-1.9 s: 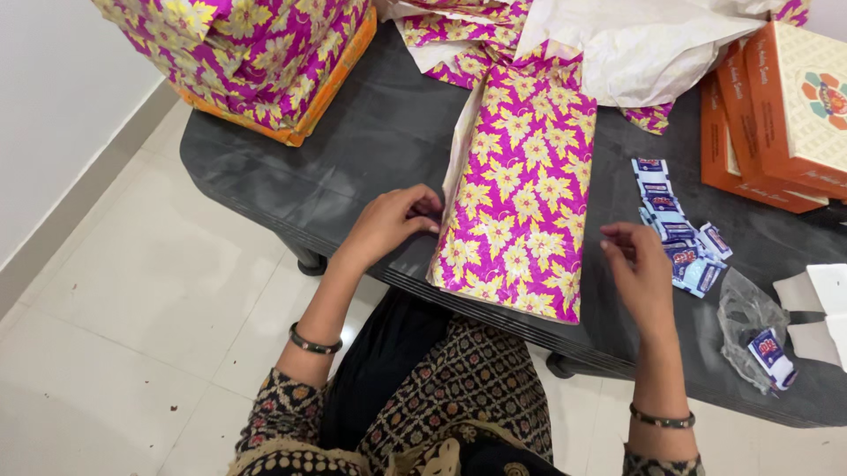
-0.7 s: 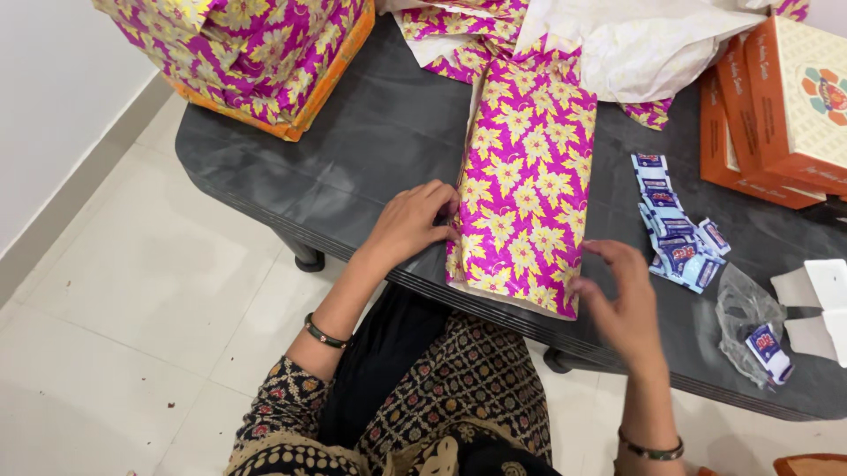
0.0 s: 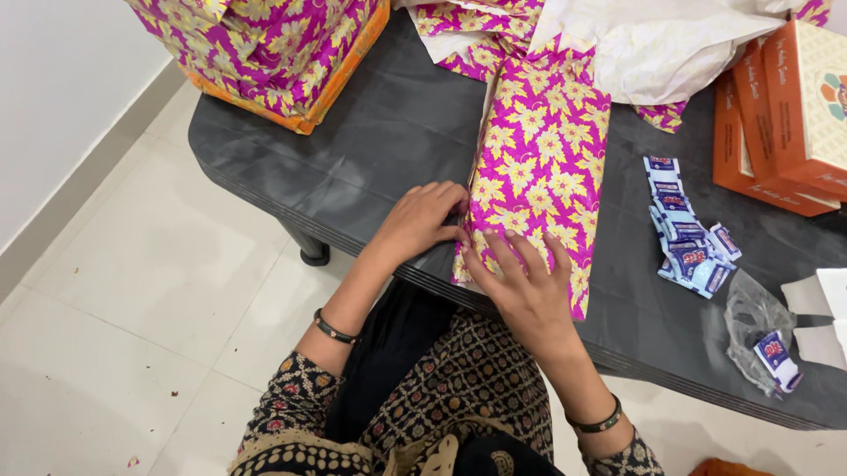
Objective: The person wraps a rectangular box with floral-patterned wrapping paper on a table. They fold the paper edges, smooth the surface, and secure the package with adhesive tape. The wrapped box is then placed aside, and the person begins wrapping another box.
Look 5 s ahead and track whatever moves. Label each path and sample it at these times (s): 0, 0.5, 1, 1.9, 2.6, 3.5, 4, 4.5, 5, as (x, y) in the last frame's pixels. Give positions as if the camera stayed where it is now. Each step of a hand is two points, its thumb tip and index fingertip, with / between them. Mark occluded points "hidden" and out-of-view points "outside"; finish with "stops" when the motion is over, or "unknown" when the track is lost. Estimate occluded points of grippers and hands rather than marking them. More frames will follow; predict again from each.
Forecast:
box in magenta floral wrapping paper: (539, 178) (537, 172) (541, 174) (540, 165) stops
left hand: (467, 238)/(460, 208) (468, 238)/(461, 207) (472, 236)/(466, 197) (489, 233)/(505, 225) (491, 245)/(505, 234) (489, 244)/(498, 230) stops
right hand: (490, 269)/(479, 255) (524, 293)/(520, 262) (581, 254)/(598, 219) (548, 257)/(541, 244) (546, 263)/(542, 247) (532, 312)/(525, 279) (587, 296)/(583, 286) (543, 296)/(557, 292) (551, 301)/(567, 286)

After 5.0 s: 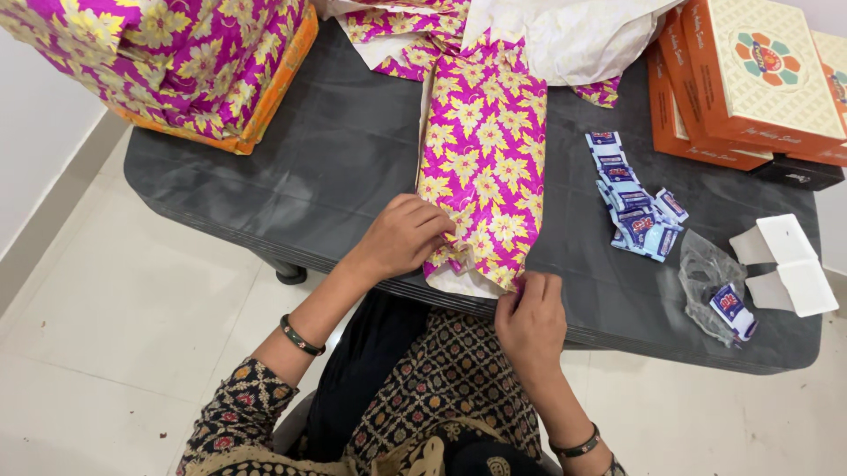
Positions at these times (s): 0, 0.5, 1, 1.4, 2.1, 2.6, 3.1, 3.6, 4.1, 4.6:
left hand: (443, 244)/(449, 227) (443, 244)/(448, 226) (442, 245)/(448, 230) (422, 247)/(428, 222) (438, 249)/(448, 242) (423, 268)/(442, 253) (424, 285)/(433, 266) (437, 258)/(438, 246) (455, 278)/(445, 239) (455, 253)/(455, 240)
right hand: (511, 289)/(524, 273) (513, 292)/(529, 281) (528, 289)/(530, 270) (516, 252)/(520, 219) (506, 264)/(490, 249) (508, 278)/(491, 261) (501, 293)/(485, 273) (476, 294)/(490, 260) (507, 257)/(510, 248) (490, 269)/(502, 228)

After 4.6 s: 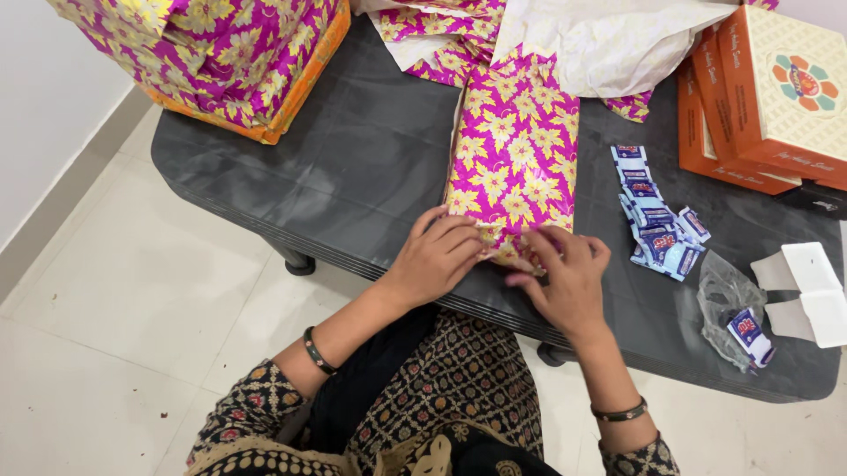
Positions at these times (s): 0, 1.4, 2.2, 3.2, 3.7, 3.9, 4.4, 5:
left hand: (478, 259)/(479, 246) (485, 261)/(491, 243) (498, 209)/(498, 201) (499, 206)/(498, 188) (501, 221)/(511, 204) (510, 254)/(512, 220) (509, 266)/(509, 217) (512, 224)/(512, 186)
right hand: (512, 277)/(527, 237) (536, 256)/(542, 250) (530, 224)/(548, 229) (527, 225)/(544, 225) (531, 221)/(546, 224) (531, 222)/(546, 224) (563, 248)/(540, 227) (567, 254)/(562, 241)

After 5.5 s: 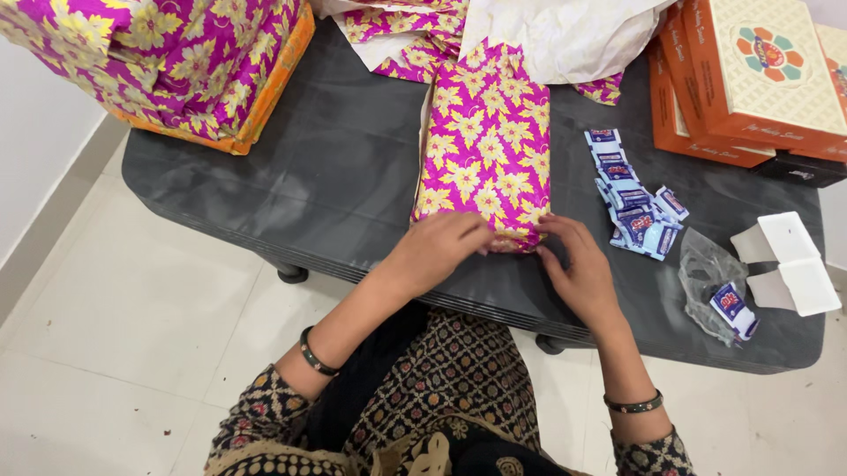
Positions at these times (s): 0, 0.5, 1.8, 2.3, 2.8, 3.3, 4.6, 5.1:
strip of blue and white sachets: (617, 172) (617, 172) (617, 172) (617, 172) (617, 172) (613, 174) (527, 183) (576, 201)
left hand: (476, 247)/(483, 238) (457, 304)/(475, 290) (483, 219)/(492, 206) (476, 198)/(480, 175) (470, 246)/(477, 214) (479, 235)/(477, 213) (467, 239)/(475, 222) (466, 239)/(475, 222)
right hand: (540, 251)/(542, 226) (534, 266)/(517, 248) (518, 244)/(528, 237) (505, 225)/(518, 225) (514, 222)/(525, 221) (604, 163)/(636, 151) (487, 176)/(484, 166) (542, 185)/(536, 175)

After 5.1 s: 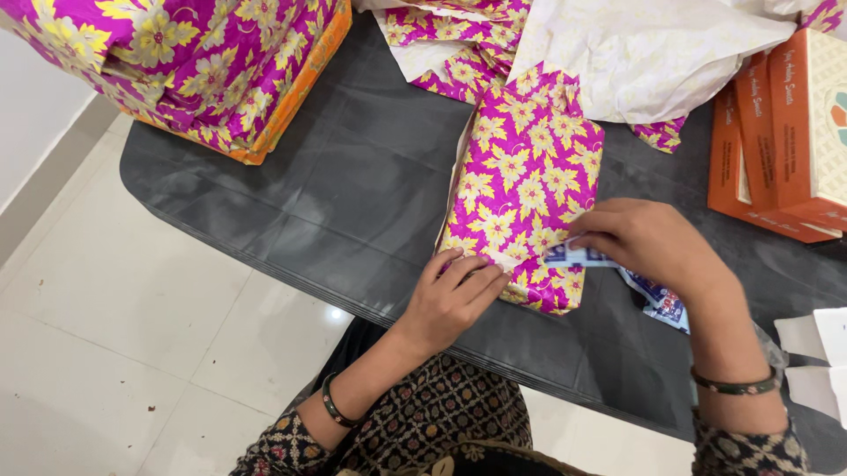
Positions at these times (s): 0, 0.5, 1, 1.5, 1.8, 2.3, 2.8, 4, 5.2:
strip of blue and white sachets: (618, 263) (652, 234) stops
left hand: (490, 291)/(502, 274) (493, 288)/(502, 265) (490, 290)/(498, 255) (494, 289)/(504, 253) (496, 284)/(503, 244) (496, 303)/(507, 265) (501, 311)/(512, 269) (494, 263)/(487, 230) (506, 303)/(511, 252)
right hand: (584, 243)/(577, 228) (656, 189)/(672, 160) (538, 265)/(548, 244) (563, 261)/(568, 238) (515, 314)/(525, 267) (559, 279)/(553, 259) (603, 211)/(579, 210) (536, 276)/(554, 265) (594, 226)/(604, 213)

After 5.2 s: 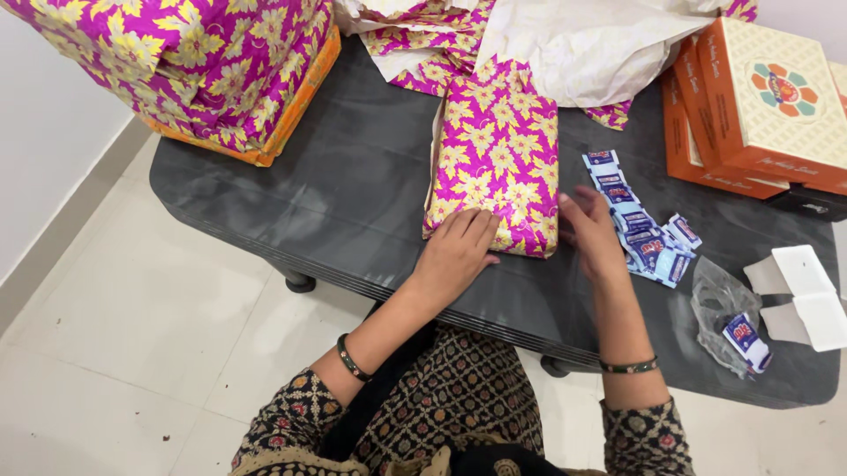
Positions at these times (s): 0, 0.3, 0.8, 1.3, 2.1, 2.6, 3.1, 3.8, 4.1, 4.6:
box in magenta floral wrapping paper: (495, 164) (489, 159) (481, 143) (474, 195) (484, 203) (488, 205) (483, 197) (488, 182) (477, 188) (479, 188)
left hand: (496, 264)/(495, 215) (491, 266)/(487, 210) (440, 223)/(424, 181) (364, 204)/(370, 189) (382, 209)/(398, 205) (380, 207)/(400, 208) (383, 202)/(396, 199) (403, 191)/(401, 171) (405, 182)/(393, 176) (404, 183)/(392, 176)
right hand: (568, 195)/(578, 186) (563, 173)/(546, 179) (592, 163)/(560, 161) (646, 173)/(623, 165) (580, 190)/(571, 173) (588, 204)/(570, 198) (624, 188)/(583, 183) (572, 209)/(587, 177) (559, 204)/(569, 188) (564, 197)/(568, 188)

